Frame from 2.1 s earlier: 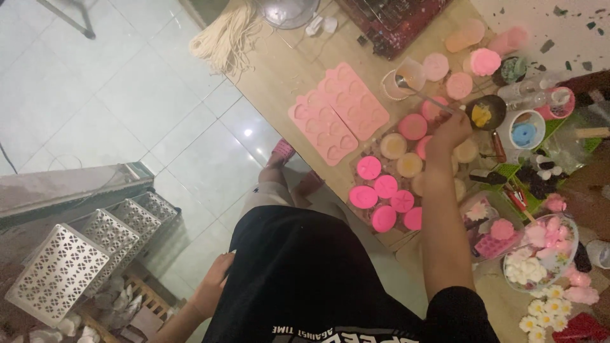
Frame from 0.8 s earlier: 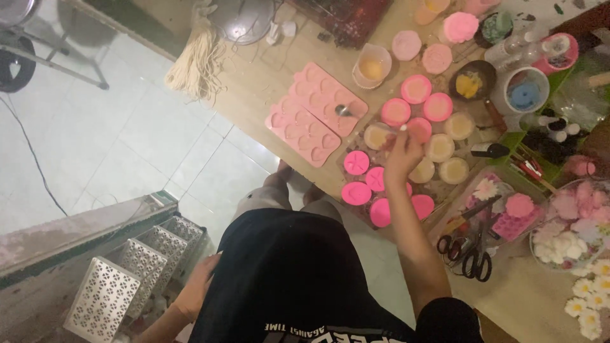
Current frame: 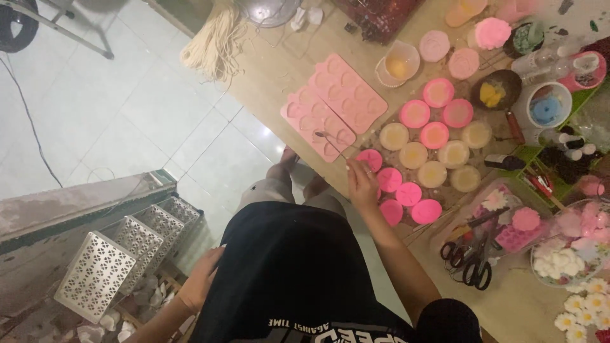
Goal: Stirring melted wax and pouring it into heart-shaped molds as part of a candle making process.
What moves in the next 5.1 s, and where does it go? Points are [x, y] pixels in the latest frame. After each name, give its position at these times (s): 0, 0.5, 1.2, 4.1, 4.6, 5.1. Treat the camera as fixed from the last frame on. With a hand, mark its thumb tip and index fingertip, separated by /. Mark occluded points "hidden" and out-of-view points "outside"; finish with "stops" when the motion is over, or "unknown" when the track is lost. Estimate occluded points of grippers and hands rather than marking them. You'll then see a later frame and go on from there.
metal spoon: [335, 149] [332, 148] [388, 58] [388, 71] stops
small red dye bottle: hidden hidden hidden hidden [546, 165] [445, 104]
left hand: [224, 268]/[224, 245] [226, 267]/[228, 245] [217, 236]/[221, 219] [233, 193]/[234, 172] [257, 120]/[254, 107] [306, 43]/[301, 20]
right hand: [351, 167]/[350, 160] [350, 169]/[348, 162] [409, 64]/[409, 59] [559, 184]/[568, 194] [570, 177]/[559, 181] [476, 113]/[471, 119]

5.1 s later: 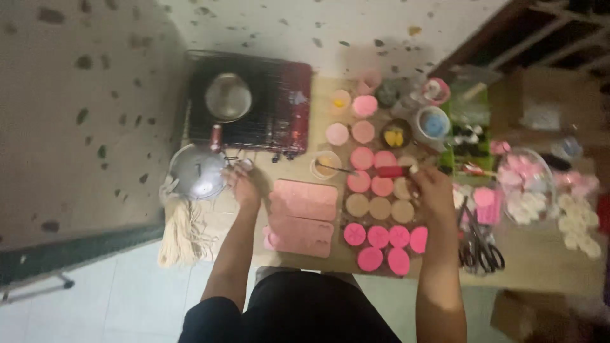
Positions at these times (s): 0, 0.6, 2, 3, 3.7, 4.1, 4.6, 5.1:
small red dye bottle: [391, 171] [362, 169] [327, 181] [321, 180] [324, 180] [325, 183] [329, 182] [333, 182]
black bottle cap: [406, 171] [376, 169] [342, 184] [334, 181] [335, 182] [333, 183] [346, 181] [352, 182]
crumpled white tissue: [242, 167] [271, 162] [306, 178] [313, 181] [322, 181] [321, 189] stops
left hand: [252, 174]/[238, 161] [258, 172]/[257, 167] [291, 173]/[301, 162] [309, 181]/[301, 171] [312, 197]/[316, 172] [317, 191]/[319, 175] [320, 185]/[324, 175] [324, 186]/[332, 177]
right hand: [416, 169]/[414, 171] [380, 169]/[379, 171] [347, 183]/[345, 179] [336, 182]/[334, 178] [340, 174]/[335, 178] [338, 173]/[344, 181] [346, 186]/[343, 176] [348, 188]/[347, 175]

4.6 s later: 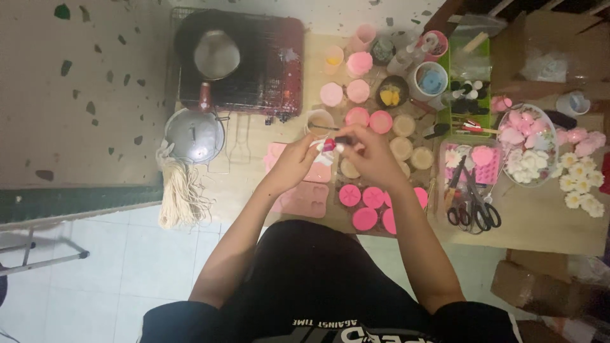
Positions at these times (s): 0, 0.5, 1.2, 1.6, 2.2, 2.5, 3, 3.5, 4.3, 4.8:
small red dye bottle: [328, 145] [332, 146] [306, 123] [307, 122] [307, 122] [308, 121] [311, 120] [316, 129] [369, 155] [355, 169]
black bottle cap: [343, 140] [350, 141] [396, 162] [403, 169] [390, 170] [361, 182] [333, 178] [333, 178] hidden hidden
crumpled white tissue: [324, 152] [324, 154] [308, 122] [308, 121] [307, 120] [307, 119] [303, 123] [310, 143] [343, 167] [341, 157]
left hand: [319, 147]/[322, 138] [323, 149]/[331, 141] [312, 127]/[304, 121] [311, 126]/[303, 125] [311, 126]/[305, 120] [312, 123]/[305, 118] [306, 121]/[306, 112] [308, 136]/[314, 125] [335, 160]/[345, 154] [328, 161]/[338, 142]
right hand: [344, 147]/[341, 138] [347, 149]/[345, 136] [392, 169]/[396, 159] [398, 178]/[404, 168] [389, 180]/[392, 169] [359, 189]/[361, 180] [340, 188]/[342, 178] [348, 180]/[351, 172] [366, 165]/[371, 145] [350, 180]/[360, 156]

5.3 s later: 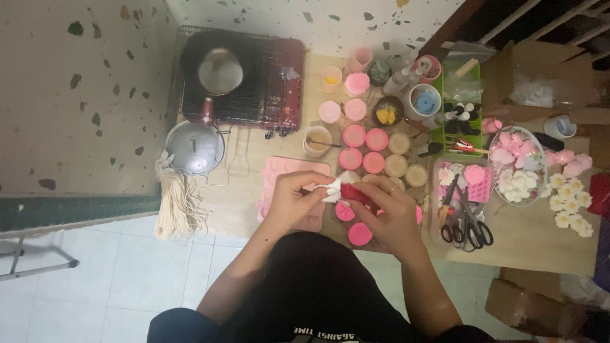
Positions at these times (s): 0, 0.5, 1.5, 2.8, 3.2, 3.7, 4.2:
small red dye bottle: [353, 192] [347, 191] [346, 188] [371, 175] [351, 169] [347, 163] [328, 138]
crumpled white tissue: [338, 187] [334, 187] [328, 177] [334, 178] [333, 177] [332, 173] [313, 140]
left hand: [328, 189]/[332, 180] [329, 185]/[330, 182] [329, 172]/[328, 169] [327, 177]/[328, 170] [322, 172]/[330, 166] [330, 174]/[333, 155] [317, 143]/[316, 133]
right hand: [350, 203]/[354, 183] [348, 202]/[353, 185] [345, 196]/[354, 183] [370, 184]/[370, 170] [350, 177]/[350, 164] [341, 174]/[342, 164] [350, 163]/[356, 147]

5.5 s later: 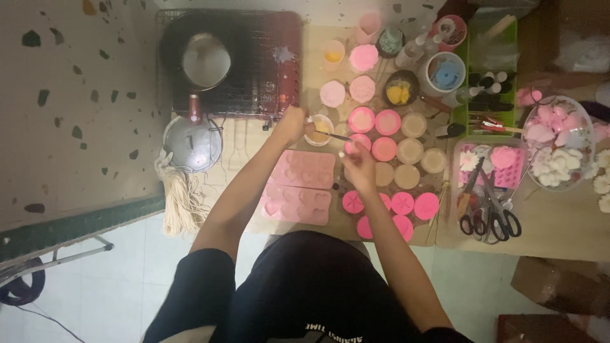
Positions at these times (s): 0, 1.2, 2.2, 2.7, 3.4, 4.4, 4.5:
metal spoon: [334, 135] [325, 140] [325, 138] [325, 138] [318, 138] [316, 142] [315, 136]
crumpled white tissue: [309, 119] [314, 122] [312, 122] [311, 122] [288, 126] stops
left hand: [313, 128]/[304, 121] [309, 126]/[310, 120] [303, 127]/[306, 121] [304, 127]/[306, 116] [296, 127]/[293, 124] stops
right hand: [345, 158]/[354, 141] [331, 150]/[329, 139] [334, 150]/[333, 140] [334, 152]/[333, 142] [327, 143]/[323, 134] stops

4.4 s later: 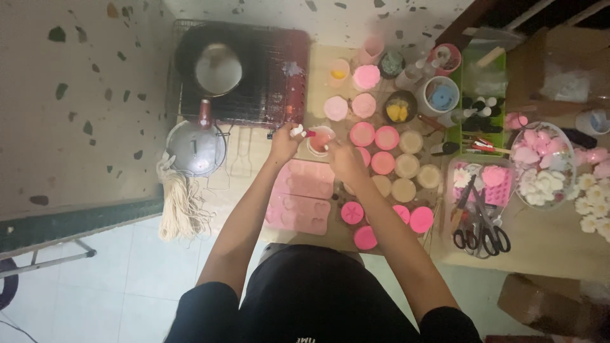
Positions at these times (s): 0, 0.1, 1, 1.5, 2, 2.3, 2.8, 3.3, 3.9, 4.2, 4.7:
metal spoon: [325, 145] [324, 140] [340, 155] [342, 152] [342, 151] [342, 151] [342, 151] [343, 151] [336, 148] [326, 146] [325, 141]
small red dye bottle: [307, 133] [308, 133] [307, 135] [310, 137] [311, 137] [310, 138] [310, 138] [310, 137] [304, 141] [294, 173] [289, 184]
crumpled white tissue: [297, 131] [297, 130] [301, 131] [304, 134] [305, 134] [304, 134] [303, 135] [302, 134] [292, 147] [287, 185] [280, 196]
left hand: [304, 133]/[298, 127] [306, 133]/[299, 126] [302, 136]/[300, 126] [305, 137]/[303, 129] [307, 137]/[301, 133] [307, 138]/[304, 132] [307, 138]/[304, 130] [306, 138]/[304, 130] [298, 144]/[299, 139] [288, 176]/[294, 170] [280, 186]/[291, 181]
right hand: [331, 147]/[327, 140] [331, 149]/[327, 142] [352, 179]/[348, 169] [369, 158]/[362, 156] [368, 157]/[362, 155] [369, 157]/[362, 155] [369, 158]/[362, 155] [371, 157]/[364, 155] [352, 151]/[351, 147] [333, 147]/[330, 140] [330, 140]/[329, 137]

